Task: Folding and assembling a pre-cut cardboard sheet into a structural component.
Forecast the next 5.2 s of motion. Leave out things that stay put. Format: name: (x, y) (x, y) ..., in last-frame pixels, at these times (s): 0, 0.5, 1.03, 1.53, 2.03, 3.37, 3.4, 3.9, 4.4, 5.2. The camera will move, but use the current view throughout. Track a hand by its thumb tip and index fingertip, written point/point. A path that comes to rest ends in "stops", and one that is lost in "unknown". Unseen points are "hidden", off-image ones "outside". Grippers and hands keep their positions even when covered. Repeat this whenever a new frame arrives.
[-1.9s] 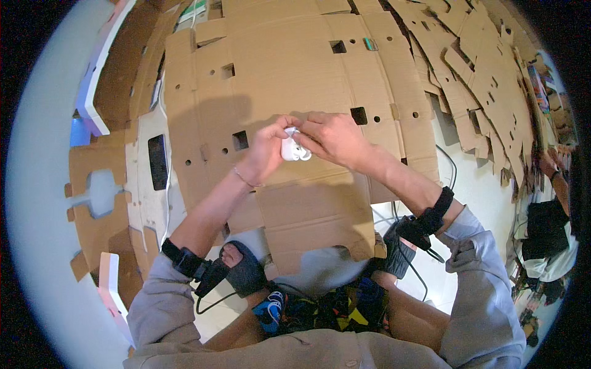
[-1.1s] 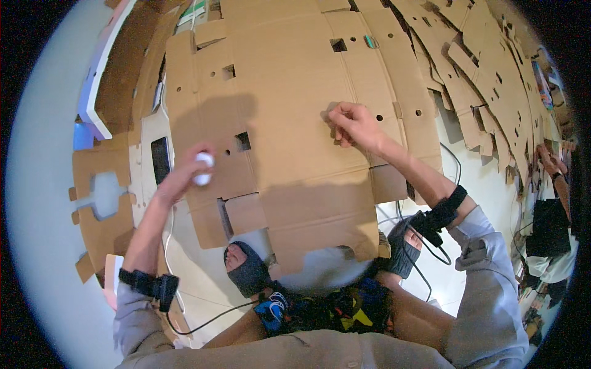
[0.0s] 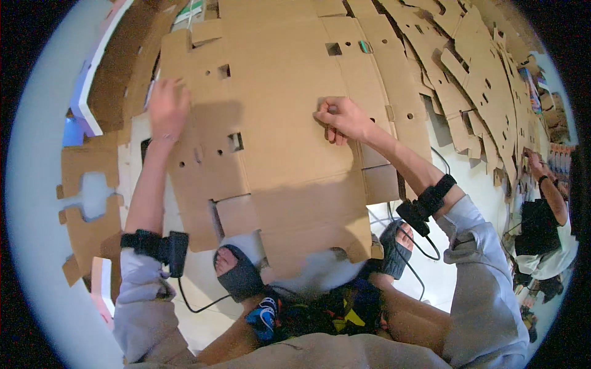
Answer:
left hand: (186, 94)/(178, 78) (216, 129)/(239, 85) (227, 143)/(244, 87) (226, 143)/(247, 83) (222, 133)/(247, 76) (160, 155)/(146, 158) (161, 154)/(146, 157) (157, 155)/(145, 157) (157, 156)/(142, 156) (184, 89)/(185, 78)
right hand: (316, 115)/(325, 121) (333, 120)/(330, 103) (354, 110)/(320, 79) (355, 113)/(313, 67) (350, 104)/(310, 63) (351, 115)/(320, 75) stops

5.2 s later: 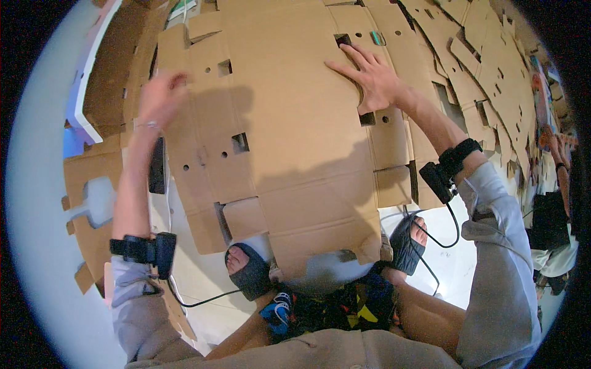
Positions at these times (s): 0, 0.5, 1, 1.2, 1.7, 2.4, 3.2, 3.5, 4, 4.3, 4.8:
large pre-cut cardboard sheet: (292, 93) (292, 93) (292, 92) (291, 91) (293, 90) (293, 90) (293, 90) (291, 92) (289, 84) (286, 60) (288, 69)
left hand: (183, 88)/(183, 76) (231, 139)/(255, 77) (233, 135)/(255, 74) (229, 138)/(233, 91) (159, 172)/(139, 166) (165, 159)/(150, 159) (221, 117)/(234, 71) (227, 134)/(240, 85) (229, 116)/(245, 73) (224, 96)/(247, 61) (231, 111)/(250, 67)
right hand: (363, 105)/(327, 62) (357, 103)/(325, 63) (357, 101)/(324, 61) (356, 100)/(323, 61) (364, 100)/(329, 60) (363, 100)/(329, 62) (362, 99)/(330, 60) (356, 100)/(328, 63) (357, 91)/(324, 56) (352, 67)/(317, 36) (361, 85)/(326, 50)

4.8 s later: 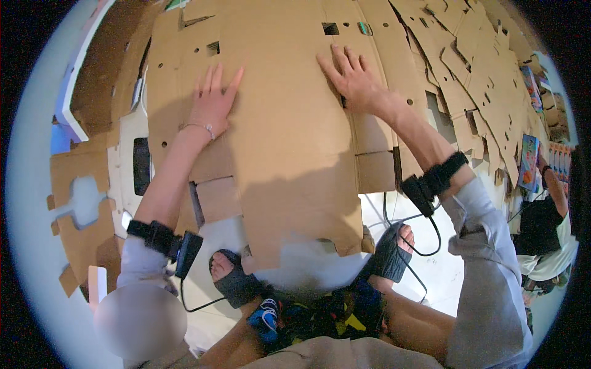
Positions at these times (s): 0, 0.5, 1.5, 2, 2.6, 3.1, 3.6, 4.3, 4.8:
large pre-cut cardboard sheet: (279, 72) (281, 73) (276, 62) (278, 65) (285, 108) (281, 94) (284, 80) (281, 80) (278, 74)
left hand: (219, 113)/(241, 69) (216, 111)/(241, 73) (216, 96)/(229, 66) (214, 92)/(221, 68) (232, 78)/(218, 57) (232, 49)/(214, 35) (245, 87)/(233, 67) (242, 86)/(238, 66) (247, 87)/(236, 70)
right hand: (352, 91)/(319, 54) (348, 94)/(318, 55) (345, 79)/(329, 52) (346, 82)/(340, 63) (331, 72)/(344, 47) (325, 49)/(338, 28) (330, 74)/(342, 64) (324, 71)/(334, 68) (318, 76)/(337, 70)

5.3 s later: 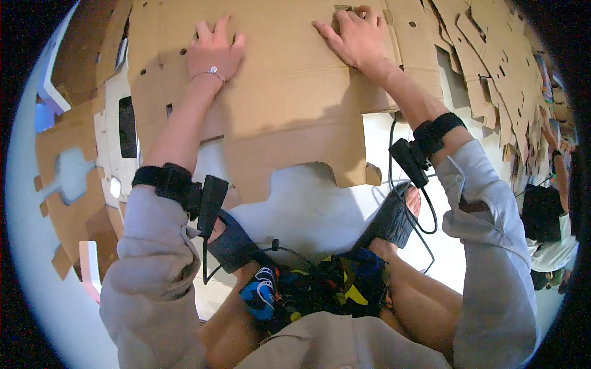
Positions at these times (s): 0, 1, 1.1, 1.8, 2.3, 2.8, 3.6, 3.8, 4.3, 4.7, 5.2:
large pre-cut cardboard sheet: (272, 20) (279, 20) (276, 19) (274, 17) (279, 21) (276, 13) (279, 21) (282, 21) (273, 12) (278, 29) (283, 35)
left hand: (236, 35)/(226, 16) (239, 32)/(226, 14) (234, 25)/(220, 8) (238, 22)/(225, 7) (241, 28)/(226, 14) (232, 14)/outside (232, 26)/(220, 16) (231, 11)/(216, 1) (227, 14)/(218, 4) (229, 37)/(219, 26) (233, 19)/(221, 8)
right hand: (319, 27)/(343, 22) (323, 20)/(343, 22) (321, 11)/(340, 13) (327, 13)/(341, 19) (335, 23)/(347, 24) (333, 2)/(346, 10) (333, 19)/(345, 24) outside/(349, 5) (327, 10)/(339, 12) (338, 28)/(343, 32) (325, 17)/(354, 23)

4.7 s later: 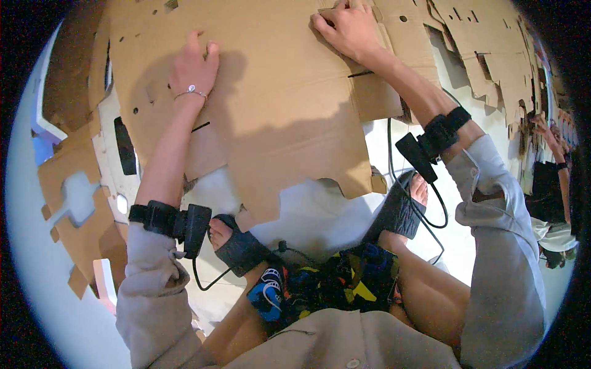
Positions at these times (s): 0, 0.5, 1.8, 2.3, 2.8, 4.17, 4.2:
large pre-cut cardboard sheet: (259, 30) (263, 35) (251, 18) (248, 28) (248, 10) (244, 14) (230, 20)
left hand: (211, 44)/(200, 35) (210, 26)/(197, 17) (206, 31)/(194, 24) (206, 22)/(188, 14) (208, 19)/(192, 11) (193, 18)/(177, 12) (188, 22)/(172, 17)
right hand: (319, 19)/(326, 22) (302, 10)/(335, 11) (302, 6)/(315, 10) outside/(309, 2) outside/(311, 4) outside outside

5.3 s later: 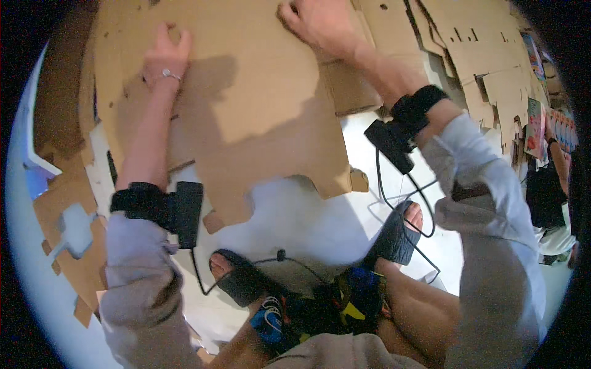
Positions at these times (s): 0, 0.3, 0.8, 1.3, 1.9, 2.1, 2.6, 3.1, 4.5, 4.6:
large pre-cut cardboard sheet: (235, 20) (231, 21) (238, 14) (230, 4) (242, 50) (242, 47) (232, 13) (242, 48) (238, 43) (245, 43)
left hand: (185, 30)/(171, 26) (187, 62)/(171, 55) (196, 64)/(184, 52) (189, 47)/(180, 45) (204, 104)/(195, 89) (202, 101)/(192, 85) (194, 61)/(181, 50) (204, 103)/(195, 90) (211, 99)/(197, 79) (213, 102)/(201, 85)
right hand: (288, 16)/(304, 17) (284, 39)/(300, 44) (297, 40)/(311, 45) (287, 25)/(299, 31) (308, 85)/(316, 84) (306, 84)/(316, 83) (293, 40)/(307, 42) (308, 85)/(315, 80) (303, 77)/(316, 73) (310, 80)/(322, 77)

